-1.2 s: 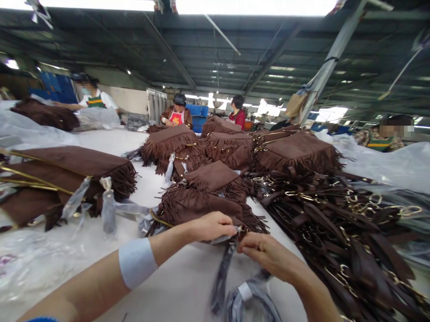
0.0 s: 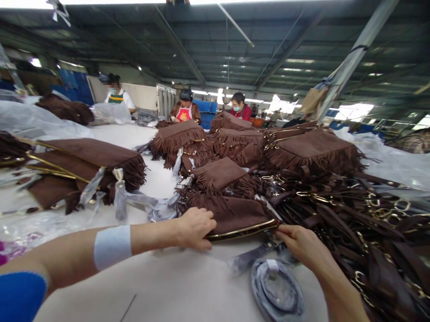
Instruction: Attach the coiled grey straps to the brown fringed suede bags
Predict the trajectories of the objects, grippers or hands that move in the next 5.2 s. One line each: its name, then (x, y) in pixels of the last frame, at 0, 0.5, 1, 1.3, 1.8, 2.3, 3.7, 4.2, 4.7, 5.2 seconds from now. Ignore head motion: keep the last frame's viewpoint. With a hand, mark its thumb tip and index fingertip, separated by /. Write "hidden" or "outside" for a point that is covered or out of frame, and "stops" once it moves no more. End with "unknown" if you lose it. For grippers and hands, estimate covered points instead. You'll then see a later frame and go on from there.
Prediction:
brown fringed suede bag: (232, 217) (233, 223) (230, 223) (228, 220) (220, 216) (223, 214) (226, 214) (225, 213) (223, 211) (217, 210)
coiled grey strap: (277, 288) (275, 295) (257, 298) (265, 304) (274, 313) (277, 311) (272, 314) (273, 312) (272, 304) (264, 276)
left hand: (211, 245)/(209, 232) (210, 201)/(209, 206) (202, 217)/(203, 210) (196, 203)/(197, 205) (235, 231)/(237, 234) (254, 232)/(262, 223) (247, 233)/(260, 230) (244, 227)/(255, 226) (249, 226)/(255, 225) (261, 217)/(259, 218)
right hand: (277, 231)/(273, 238) (265, 248)/(259, 251) (228, 225)/(224, 231) (243, 230)/(243, 240) (254, 226)/(249, 232) (263, 226)/(260, 237) (267, 237)/(264, 245) (264, 237)/(262, 245) (256, 223)/(252, 225) (276, 205)/(272, 203)

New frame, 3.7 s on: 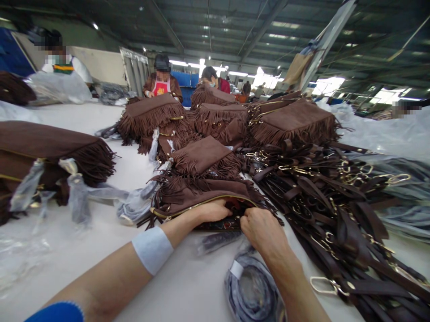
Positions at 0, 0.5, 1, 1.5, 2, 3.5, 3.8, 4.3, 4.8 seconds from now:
brown fringed suede bag: (208, 199) (208, 198) (204, 196) (195, 198) (194, 200) (192, 197) stops
coiled grey strap: (254, 289) (255, 286) (254, 286) (247, 262) (248, 262) (245, 260) stops
left hand: (231, 215)/(243, 209) (227, 209)/(238, 206) (231, 208)/(238, 206) (244, 200)/(241, 201) (250, 213)/(248, 212) (249, 200)/(251, 199) (247, 197)/(253, 201) (243, 195)/(248, 203) (243, 195)/(247, 204)
right hand: (249, 217)/(246, 225) (246, 217)/(245, 225) (239, 206)/(235, 208) (260, 186)/(255, 183) (260, 187)/(253, 181) (256, 195)/(258, 193) (252, 196)/(254, 199) (252, 194)/(250, 197) (251, 193)/(248, 198)

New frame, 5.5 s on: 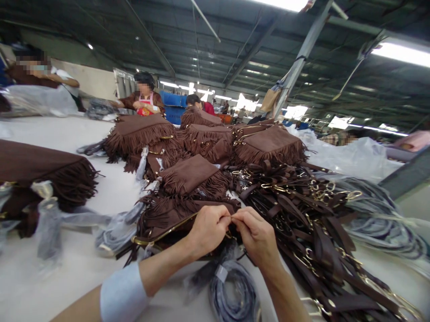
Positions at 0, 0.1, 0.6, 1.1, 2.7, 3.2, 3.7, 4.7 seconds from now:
brown fringed suede bag: (180, 222) (181, 221) (187, 226) (204, 233) (190, 235) (205, 188) (15, 180) (34, 174)
coiled grey strap: (234, 290) (235, 294) (233, 297) (215, 321) hidden hidden hidden hidden
left hand: (227, 218)/(227, 229) (228, 218)/(231, 228) (226, 220)/(233, 225) (186, 228)/(190, 229) (124, 252)/(124, 247) (159, 170)/(156, 176) outside outside
right hand: (235, 218)/(231, 225) (234, 216)/(231, 224) outside/(226, 310) outside unknown

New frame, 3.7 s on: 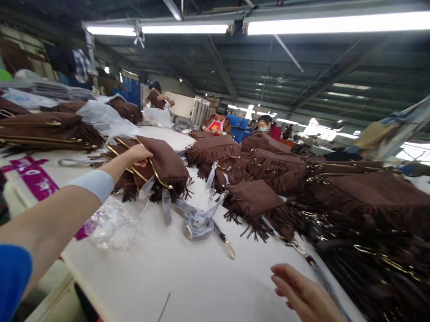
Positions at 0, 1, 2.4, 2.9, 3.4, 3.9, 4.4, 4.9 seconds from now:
coiled grey strap: (199, 224) (199, 224) (199, 224) (199, 224) (206, 228) (214, 233) (218, 234) (219, 232)
left hand: (159, 150)/(150, 160) (135, 211)/(142, 215) (201, 279)/(211, 264) outside (239, 239)/(235, 240) (250, 247)/(246, 249) (252, 253)/(257, 260) (254, 254)/(254, 260)
right hand: (267, 272)/(265, 276) (204, 261)/(201, 260) unknown

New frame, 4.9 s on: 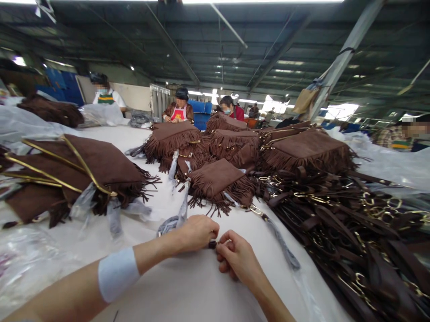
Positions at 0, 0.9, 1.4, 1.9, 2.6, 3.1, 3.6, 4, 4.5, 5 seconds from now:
brown fringed suede bag: (217, 180) (216, 179) (212, 170) (239, 222) (226, 218) (228, 218) (239, 228) (238, 222) (239, 223) (241, 225)
coiled grey strap: (171, 227) hidden hidden (229, 283) (192, 288) (238, 285) (181, 317) (192, 296) (192, 287) (192, 291)
left hand: (212, 234)/(214, 240) (194, 174)/(190, 177) (204, 153)/(205, 150) (192, 207)/(200, 205) (189, 205)/(193, 205) (211, 231)/(213, 222) (218, 210)/(218, 213) (213, 210)/(213, 211) (212, 207)/(214, 207) (200, 220)/(205, 222)

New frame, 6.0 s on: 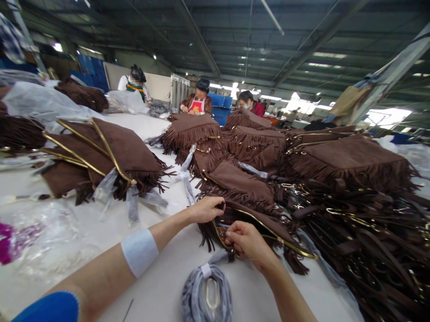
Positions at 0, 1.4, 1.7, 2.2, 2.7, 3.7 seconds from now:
brown fringed suede bag: (259, 228) (259, 231) (263, 231) (263, 229) (271, 235) (271, 237)
coiled grey strap: (208, 294) (206, 290) (206, 286) (195, 264) (196, 267) (196, 270)
left hand: (221, 213)/(223, 214) (213, 220)/(222, 224) (221, 215)/(223, 218) (228, 199)/(225, 201) (235, 216)/(234, 219) (236, 218)/(234, 220)
right hand: (227, 235)/(229, 236) (222, 227)/(224, 231) (223, 222)/(227, 227) (230, 225)/(227, 222) (243, 212)/(243, 206) (240, 216)/(236, 216)

